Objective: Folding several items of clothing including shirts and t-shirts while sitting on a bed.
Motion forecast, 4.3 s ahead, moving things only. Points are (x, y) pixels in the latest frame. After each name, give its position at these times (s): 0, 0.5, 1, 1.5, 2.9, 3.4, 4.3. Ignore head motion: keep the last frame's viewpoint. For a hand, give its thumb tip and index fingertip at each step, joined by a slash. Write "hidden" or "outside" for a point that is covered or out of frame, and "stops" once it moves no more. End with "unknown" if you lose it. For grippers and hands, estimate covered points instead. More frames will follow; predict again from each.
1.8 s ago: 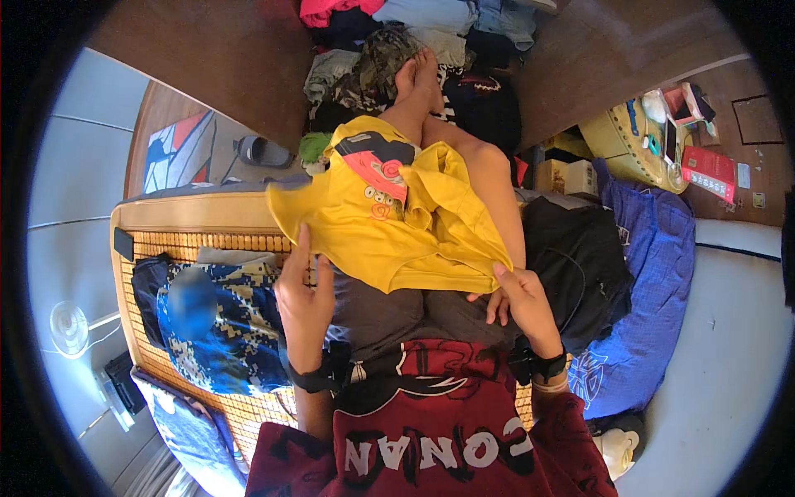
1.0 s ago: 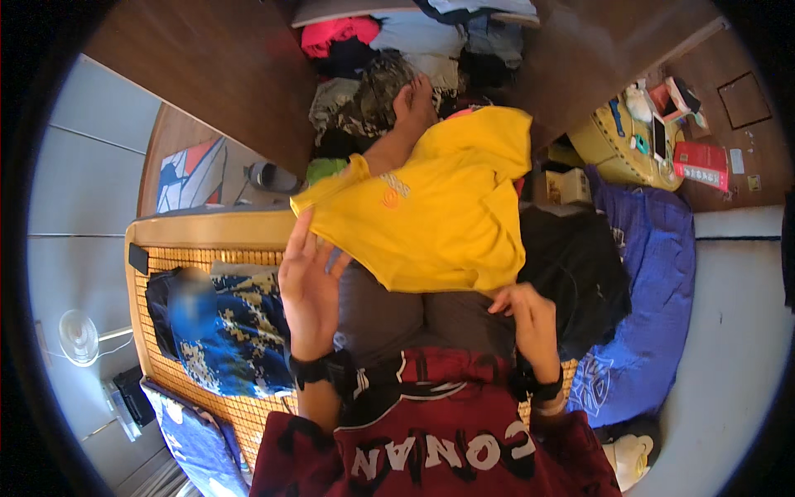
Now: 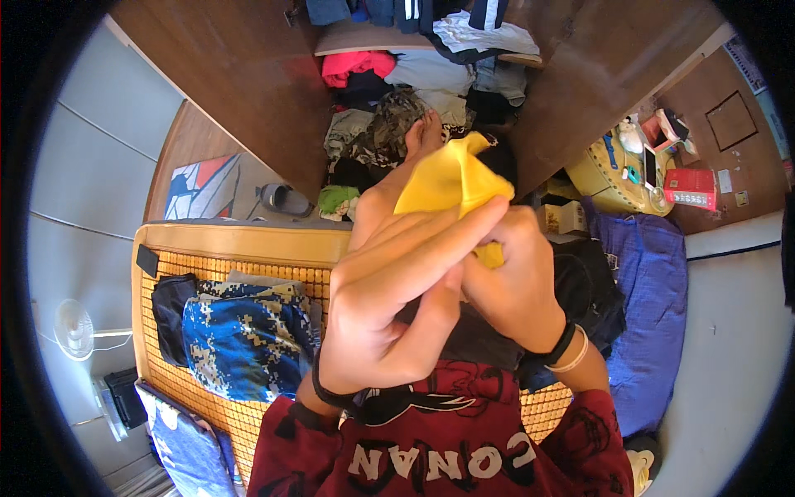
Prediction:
yellow printed t-shirt: (453, 183) (466, 95) (580, 12) (560, 173) hidden hidden (428, 299)
left hand: (445, 256)/(486, 204) (464, 151)/(561, 68) (583, 117)/(616, 76) (504, 190)/(470, 97) unknown
right hand: (432, 249)/(459, 234) (504, 119)/(518, 66) (547, 153)/(555, 126) (598, 193)/(589, 161) unknown

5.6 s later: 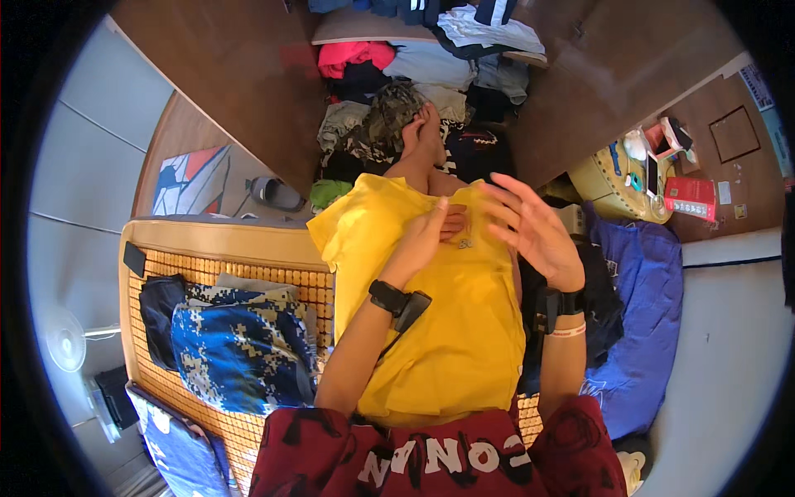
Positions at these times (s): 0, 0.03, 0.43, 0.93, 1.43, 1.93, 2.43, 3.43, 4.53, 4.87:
yellow printed t-shirt: (435, 298) (435, 300) (437, 309) (439, 312) (442, 308) (439, 308) (424, 298) (424, 303) (399, 301) (423, 303)
left hand: (450, 205)/(463, 212) (444, 199)/(460, 211) (459, 229)/(466, 202) (472, 226)/(464, 205) (486, 199)/(476, 189) (464, 188)/(454, 177) (329, 212)/(309, 208) (370, 192)/(360, 168) (334, 175)/(333, 189) (357, 181)/(359, 194)
right hand: (525, 203)/(505, 177) (517, 204)/(493, 177) (509, 291)/(526, 258) (504, 288)/(518, 274) (521, 285)/(524, 288) (486, 243)/(501, 205) (478, 245)/(496, 205) unknown

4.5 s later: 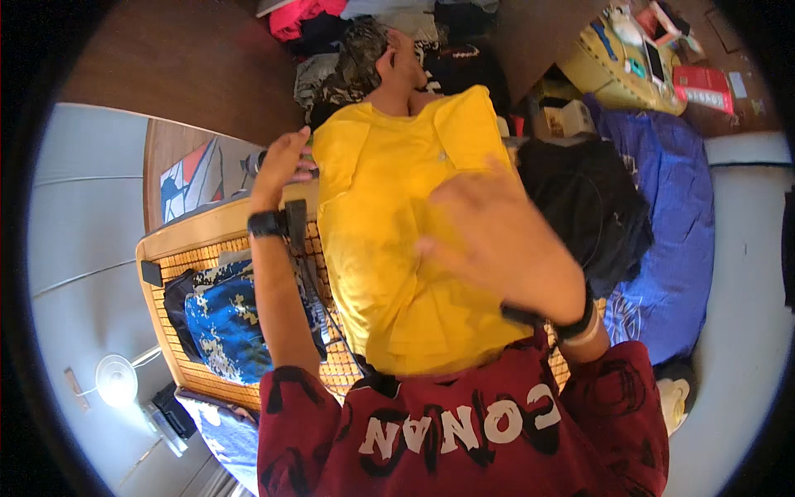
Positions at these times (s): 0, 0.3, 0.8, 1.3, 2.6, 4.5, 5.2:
yellow printed t-shirt: (404, 236) (426, 233) (421, 221) (433, 224) (501, 227) (488, 204) (548, 173)
left hand: (304, 128)/(311, 142) (329, 127)/(337, 139) (322, 132)/(332, 142) (317, 119)/(324, 125) (414, 114)/(401, 124) (443, 91)/(440, 84) (314, 79)/(337, 90)
right hand: (433, 247)/(440, 202) (353, 365)/(357, 361) (334, 354)/(336, 349) (378, 371)/(369, 350) (526, 267)/(533, 247) (494, 111)/(486, 102) (538, 116)/(513, 116)

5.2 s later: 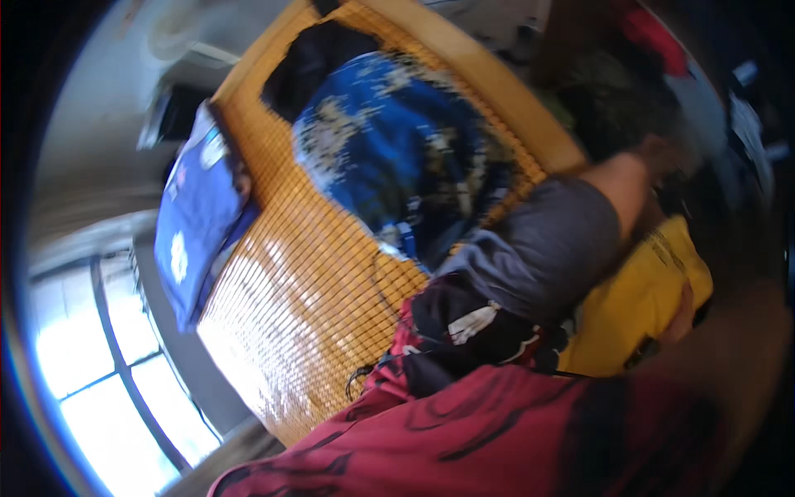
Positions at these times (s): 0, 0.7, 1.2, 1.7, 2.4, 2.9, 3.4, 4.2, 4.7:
yellow printed t-shirt: (627, 304) (546, 277) (601, 256) (556, 289) (543, 299) (543, 300) (550, 317) (500, 246) (251, 186)
left hand: (581, 55)/(571, 78) (545, 345)/(571, 317) (513, 384)/(551, 358) (574, 226)/(592, 274) (534, 294)/(538, 256) (554, 286)/(541, 259) (586, 268)/(589, 286) (378, 242)/(448, 218) (195, 217)/(210, 197)
right hand: (661, 267)/(646, 245) (654, 230)/(644, 214) (718, 222)/(721, 201) (590, 374)/(586, 355) (578, 377)/(582, 364) (578, 335)/(586, 336) (605, 355)/(605, 324) (593, 329)/(566, 261) (346, 160)/(323, 135)

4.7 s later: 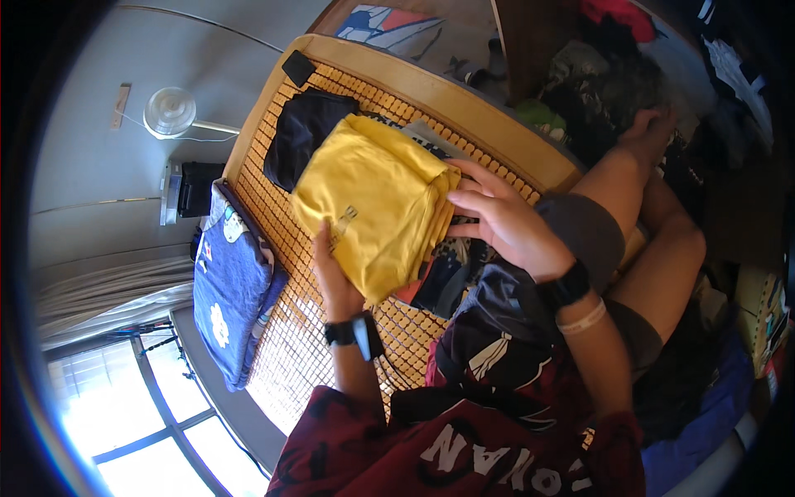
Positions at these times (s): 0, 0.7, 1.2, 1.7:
yellow printed t-shirt: (373, 205) (372, 215) (473, 230) (473, 230)
left hand: (313, 225)/(326, 210) (313, 246)/(304, 233) (271, 177)/(240, 152) (361, 181)/(334, 150)
right hand: (458, 191)/(435, 168) (494, 189)/(453, 164) (462, 178)/(444, 165) (610, 163)/(595, 155)

